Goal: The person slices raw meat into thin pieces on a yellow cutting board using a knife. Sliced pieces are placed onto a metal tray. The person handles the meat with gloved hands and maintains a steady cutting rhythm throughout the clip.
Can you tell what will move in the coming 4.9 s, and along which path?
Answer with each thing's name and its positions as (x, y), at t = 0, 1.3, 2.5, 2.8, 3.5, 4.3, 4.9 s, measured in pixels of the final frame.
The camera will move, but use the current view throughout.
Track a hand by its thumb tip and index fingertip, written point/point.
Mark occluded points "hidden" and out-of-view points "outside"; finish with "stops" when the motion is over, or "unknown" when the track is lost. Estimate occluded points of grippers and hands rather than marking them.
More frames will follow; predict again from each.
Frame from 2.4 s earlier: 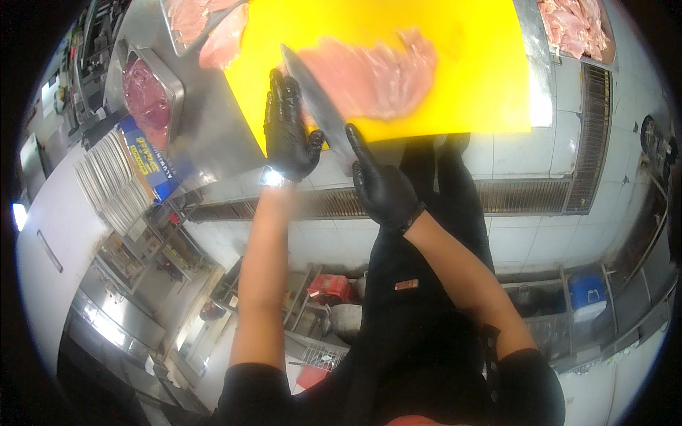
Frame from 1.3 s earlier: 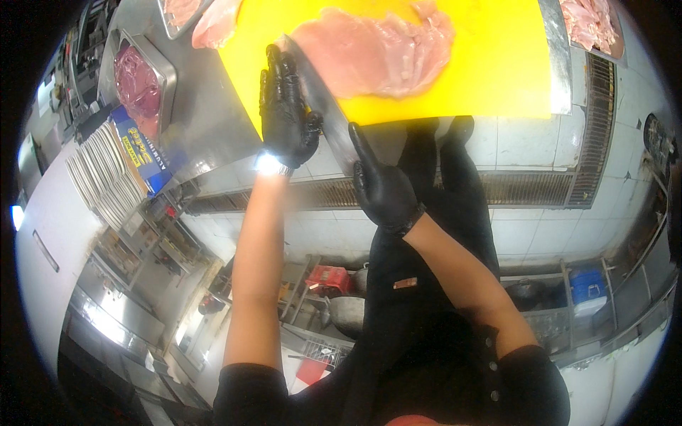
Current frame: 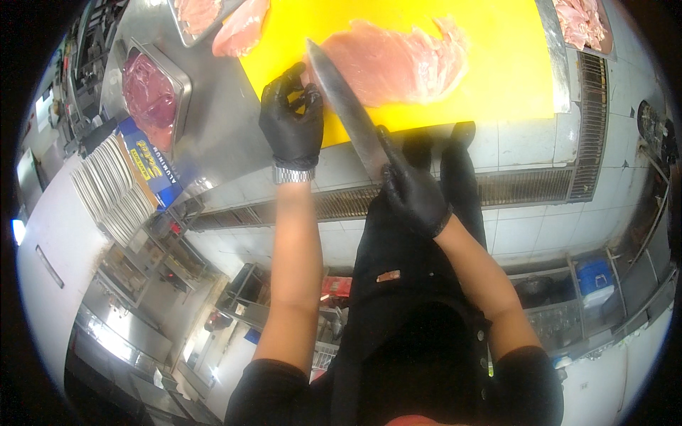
chef's knife with black handle: (355, 117) (351, 121) (349, 123) (344, 117) (346, 134) (335, 121) (331, 117)
left hand: (317, 86)/(300, 70) (311, 77)/(299, 77) (301, 66)/(292, 64) (304, 68)/(295, 66) (306, 79)/(293, 74) (300, 93)/(297, 72) (302, 117)/(305, 80)
right hand: (384, 177)/(385, 130) (380, 176)/(379, 133) (375, 176)/(377, 132) (371, 172)/(371, 124) (375, 189)/(376, 144) (368, 180)/(368, 134) (361, 173)/(364, 130)

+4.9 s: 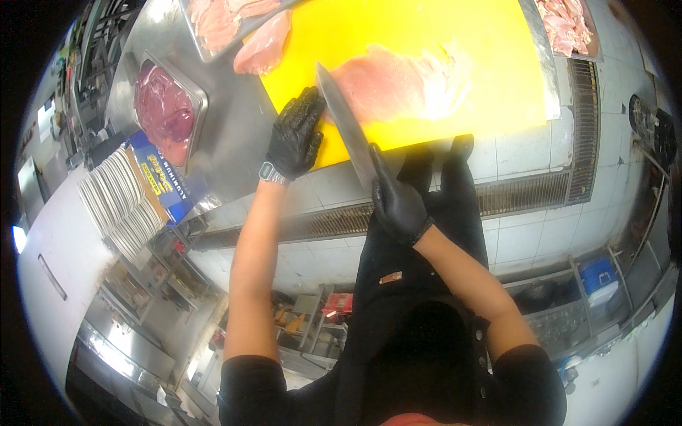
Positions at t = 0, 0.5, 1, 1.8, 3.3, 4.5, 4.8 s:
chef's knife with black handle: (352, 132) (349, 133) (356, 155) (423, 194) outside outside outside
large butterflied chicken breast: (394, 85) (392, 84) (391, 85) (395, 84) (416, 92) (436, 68) (434, 69)
left hand: (318, 134)/(321, 98) (321, 137)/(323, 101) (322, 136)/(323, 101) (316, 92)/(303, 81) (434, 101)/(431, 107) (406, 150)/(405, 137) (399, 99)/(388, 110)
right hand: (374, 185)/(377, 145) (374, 184)/(376, 145) (378, 202)/(380, 162) (457, 233)/(453, 202) (319, 57)/(288, 72) (505, 100)/(488, 75) (494, 20)/outside

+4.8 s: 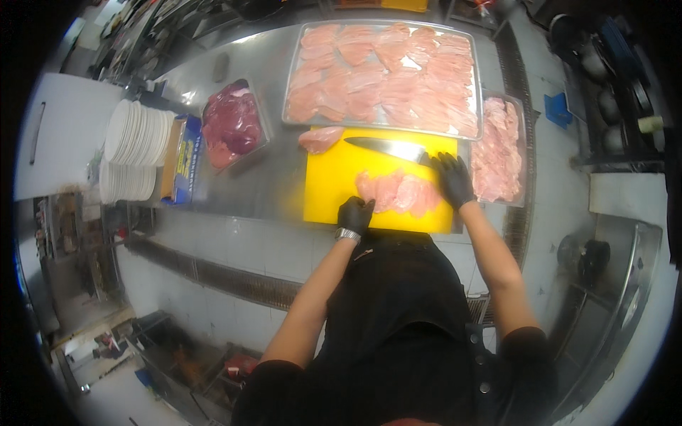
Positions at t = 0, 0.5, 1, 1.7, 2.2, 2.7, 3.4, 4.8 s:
chef's knife with black handle: (401, 151) (412, 166) (387, 218) (382, 214) (377, 220) (373, 211) (373, 219) (378, 218)
left hand: (371, 203)/(362, 207) (369, 207)/(369, 215) (371, 210)/(360, 183) (364, 215)/(354, 188) (367, 205)/(357, 179) (363, 201)/(355, 177) unknown
right hand: (440, 173)/(434, 159) (433, 200)/(430, 182) (396, 242)/(395, 240) (384, 243)/(387, 221) (379, 251)/(382, 227) (375, 241)/(376, 218) (378, 248)/(377, 226) (382, 243)/(383, 220)

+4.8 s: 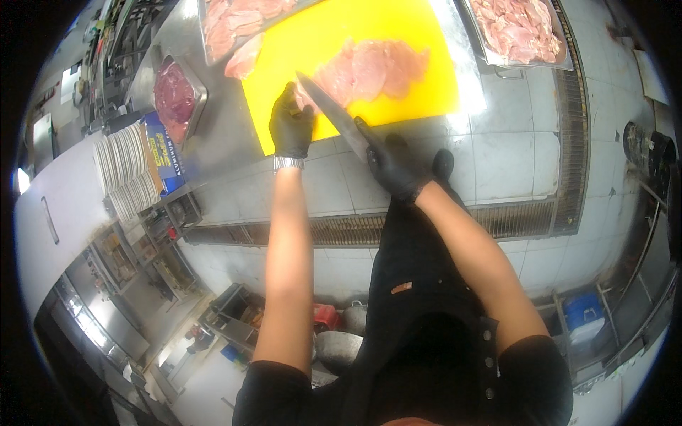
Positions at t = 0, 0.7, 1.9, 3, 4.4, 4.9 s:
chef's knife with black handle: (341, 119) (338, 120) (336, 109) (416, 109) (343, 21) (343, 21)
large butterflied chicken breast: (364, 72) (369, 73) (368, 74) (356, 76) (349, 56) outside
left hand: (310, 106)/(292, 86) (331, 107)/(299, 90) (336, 107)/(300, 88) (304, 106)/(299, 90) (310, 65)/(326, 55) outside
right hand: (370, 152)/(359, 120) (366, 154)/(358, 121) (368, 141)/(356, 110) (444, 147)/(440, 123) (367, 38)/(362, 41) outside

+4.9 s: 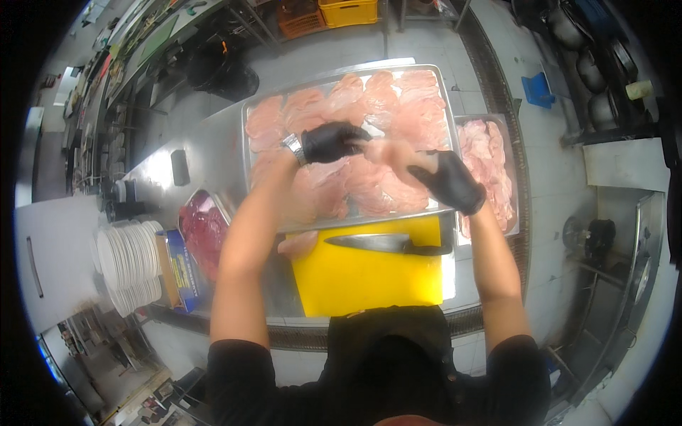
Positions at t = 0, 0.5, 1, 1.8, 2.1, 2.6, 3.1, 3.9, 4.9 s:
chef's knife with black handle: (388, 244) (388, 244) (388, 244) (393, 252) (409, 287) (417, 294) (426, 288) (425, 282) (387, 302)
large butterflied chicken breast: (392, 153) (371, 136) (372, 139) hidden hidden hidden hidden hidden hidden
small thick chicken breast piece: (298, 244) hidden hidden (305, 236) (338, 289) (359, 270) (362, 271) (365, 277) (363, 280)
left hand: (357, 152)/(366, 144) (364, 130)/(353, 122) (381, 138)/(382, 113) (306, 235)/(301, 230) (333, 283)/(336, 285) (350, 272)/(338, 260) (353, 271)/(351, 260) (365, 280)/(355, 274) (353, 285)/(351, 282)
right hand: (412, 174)/(410, 169) (371, 181)/(364, 161) (364, 177)/(367, 154) (422, 276)/(418, 262) (420, 306)/(421, 297) (434, 314)/(434, 301) (447, 301)/(443, 292) (447, 295)/(444, 281) (407, 326)/(413, 315)

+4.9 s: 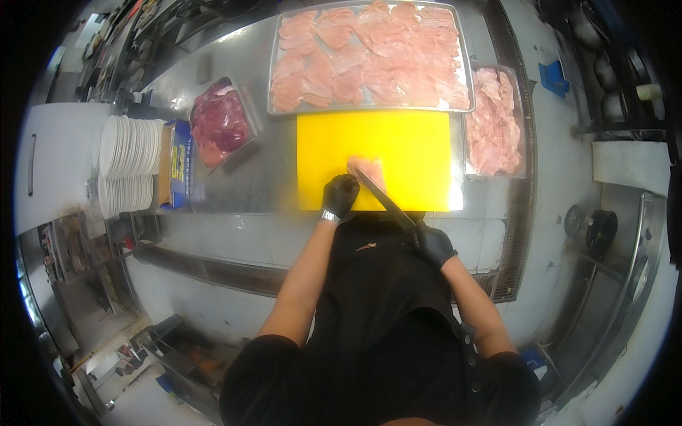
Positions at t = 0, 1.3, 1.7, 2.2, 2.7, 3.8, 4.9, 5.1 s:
chef's knife with black handle: (390, 204) (398, 203) (395, 204) (384, 198) (374, 193) (408, 163) (411, 155) (411, 155)
left hand: (356, 182)/(354, 180) (361, 172)/(355, 174) (356, 176)/(352, 177) (358, 175)/(353, 176) (357, 173)/(355, 175) (342, 200)/(338, 197) (441, 199)/(441, 185) (420, 212)/(422, 204)
right hand: (409, 238)/(417, 228) (417, 226)/(418, 221) (411, 225)/(414, 222) (395, 221)/(400, 217) (393, 218)/(397, 211) (427, 186)/(427, 175) (624, 275)/(628, 284) (512, 248)/(516, 250)

